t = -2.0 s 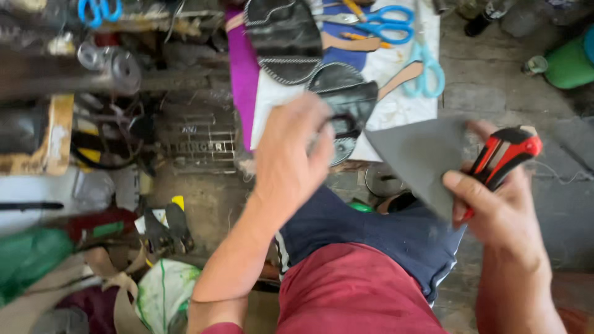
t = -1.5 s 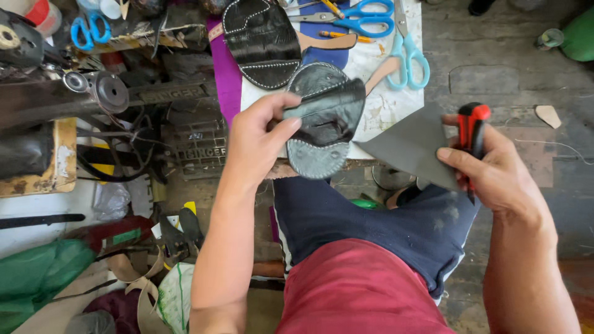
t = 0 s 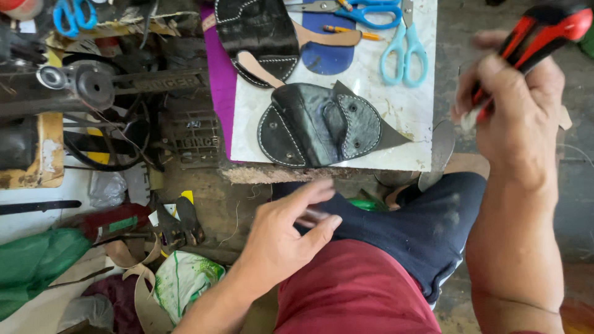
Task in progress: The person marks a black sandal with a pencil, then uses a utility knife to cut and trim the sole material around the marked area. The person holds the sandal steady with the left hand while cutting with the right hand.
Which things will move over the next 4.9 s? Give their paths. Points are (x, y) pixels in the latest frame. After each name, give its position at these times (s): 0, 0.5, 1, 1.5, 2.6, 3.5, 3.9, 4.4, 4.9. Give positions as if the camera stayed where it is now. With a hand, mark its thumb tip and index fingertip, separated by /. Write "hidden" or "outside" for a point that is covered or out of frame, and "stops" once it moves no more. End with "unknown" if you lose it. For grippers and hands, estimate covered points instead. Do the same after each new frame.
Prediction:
black stitched leather piece (sandal): (318, 125) (335, 128) (320, 121) (317, 120) stops
red and black utility knife: (524, 51) (405, 146) (373, 58) (348, 59) stops
yellow pencil: (353, 33) (353, 33) (353, 33) (351, 36) (393, 89) (390, 91) (390, 91) (390, 90) (400, 98)
left hand: (335, 219)/(330, 174) (331, 176)/(345, 110) (323, 170)/(333, 112) (322, 168)/(332, 121) (330, 166)/(328, 112) stops
right hand: (492, 56)/(483, 36) (399, 157)/(399, 137) (393, 77)/(402, 66) (363, 34)/(362, 29) (369, 92)/(368, 89) (367, 93)/(365, 92) (367, 94)/(367, 92) (369, 94)/(367, 86) (376, 103)/(374, 99)

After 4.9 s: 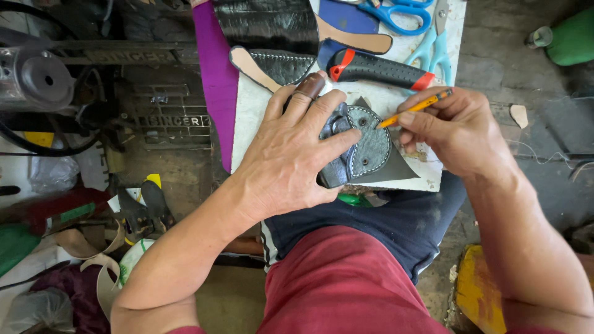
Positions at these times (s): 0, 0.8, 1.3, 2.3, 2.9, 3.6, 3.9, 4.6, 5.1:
yellow pencil: (414, 109) (418, 114) (424, 126) (423, 145) (420, 161) (413, 170) (441, 142) (403, 98) (399, 96)
right hand: (401, 120)/(397, 114) (407, 119)/(408, 116) (409, 130)/(409, 129) (409, 146)/(409, 145) (409, 154)/(415, 155) (404, 166)/(411, 165) (440, 139)/(437, 146) (398, 105)/(397, 96) (394, 102)/(390, 96)

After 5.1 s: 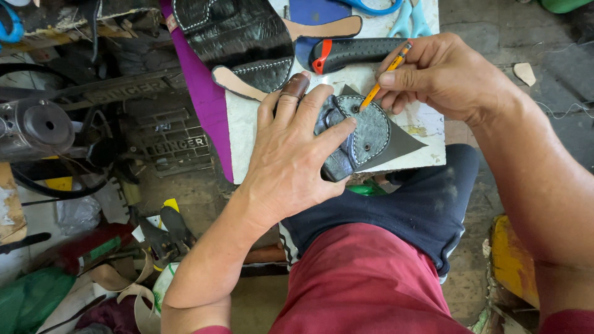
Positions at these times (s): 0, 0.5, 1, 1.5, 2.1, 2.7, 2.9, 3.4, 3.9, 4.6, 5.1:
yellow pencil: (385, 77) (388, 78) (391, 81) (394, 81) (397, 86) (406, 98) (411, 103) (414, 114) (417, 128) (415, 140) (414, 146)
left hand: (349, 179)/(352, 124) (350, 179)/(353, 124) (349, 180)/(353, 125) (349, 179)/(352, 124) (350, 179)/(352, 125) (354, 178)/(350, 125) (350, 175)/(351, 124) (355, 175)/(351, 121) (357, 175)/(350, 124) (360, 176)/(348, 127) (361, 168)/(348, 124)
right hand: (382, 84)/(377, 80) (383, 82)/(382, 78) (384, 87)/(382, 87) (387, 89)/(386, 87) (390, 92)/(390, 92) (400, 100)/(399, 98) (403, 105)/(401, 106) (408, 111)/(408, 114) (411, 121)/(404, 126) (414, 131)/(416, 133) (414, 135)/(420, 137)

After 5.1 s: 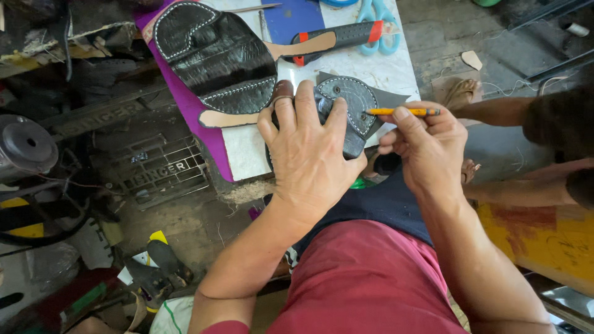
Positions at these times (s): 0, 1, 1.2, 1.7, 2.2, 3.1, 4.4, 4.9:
red and black utility knife: (342, 36) (342, 36) (342, 36) (339, 31) outside (429, 9) (439, 34) (447, 41)
yellow pencil: (403, 111) (450, 37) outside outside outside outside outside hidden
left hand: (357, 144)/(338, 102) (352, 147)/(338, 97) (349, 156)/(340, 99) (347, 158)/(346, 95) (352, 154)/(351, 105) (353, 148)/(347, 109) (355, 142)/(349, 106) (356, 145)/(352, 104)
right hand: (398, 107)/(403, 108) (425, 44)/(430, 50) outside (348, 58)/(336, 27) outside outside/(411, 14) (423, 17)/(420, 45) (435, 28)/(429, 45)

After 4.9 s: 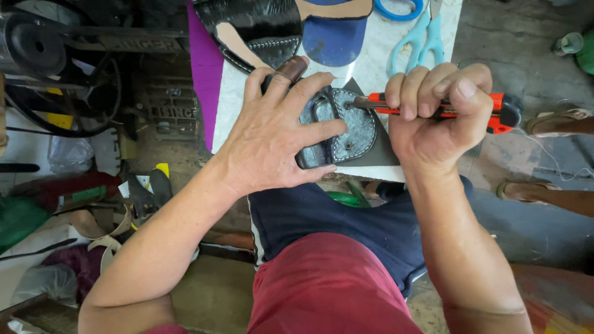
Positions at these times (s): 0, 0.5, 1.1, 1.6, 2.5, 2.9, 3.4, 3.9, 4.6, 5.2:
dark grey triangular sheet: (382, 152) (382, 152) (382, 152) (382, 152) (382, 152) (382, 152) (382, 152) (382, 152) (389, 138) (386, 138)
red and black utility knife: (441, 108) (443, 112) (442, 115) (443, 119) (441, 140) (439, 149) (435, 161) (429, 171) (452, 137) (444, 155)
left hand: (336, 168)/(343, 128) (337, 167)/(342, 127) (339, 165)/(342, 127) (339, 166)/(342, 128) (340, 167)/(343, 129) (340, 167)/(343, 130) (341, 168)/(342, 130) (342, 170)/(344, 128) (354, 166)/(349, 122) (356, 165)/(348, 120)
right hand: (453, 84)/(441, 101) (452, 84)/(440, 107) (454, 89)/(439, 113) (457, 92)/(442, 117) (462, 115)/(447, 133) (461, 126)/(450, 147) (457, 139)/(445, 155) (456, 150)/(445, 165) (472, 105)/(460, 111) (456, 122)/(464, 118)

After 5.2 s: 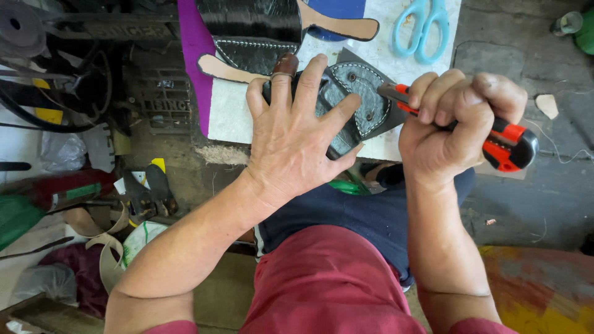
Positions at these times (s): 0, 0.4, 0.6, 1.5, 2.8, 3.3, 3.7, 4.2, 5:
dark grey triangular sheet: (395, 115) (395, 115) (395, 115) (395, 115) (410, 73) stops
red and black utility knife: (461, 122) (452, 132) (449, 138) (458, 135) (440, 146) (428, 154) (420, 157) (420, 159) (421, 164)
left hand: (361, 146)/(353, 97) (362, 148)/(353, 97) (361, 146)/(353, 97) (358, 168)/(355, 91) (365, 151)/(360, 95) (367, 156)/(358, 94) (366, 149)/(356, 94) (366, 155)/(354, 96) (367, 154)/(355, 95)
right hand: (469, 92)/(479, 86) (464, 108)/(475, 104) (461, 113)/(469, 110) (480, 114)/(486, 112) (450, 116)/(457, 120) (444, 131)/(452, 130) (441, 131)/(445, 137) (447, 136)/(454, 136) (443, 138)/(453, 144)

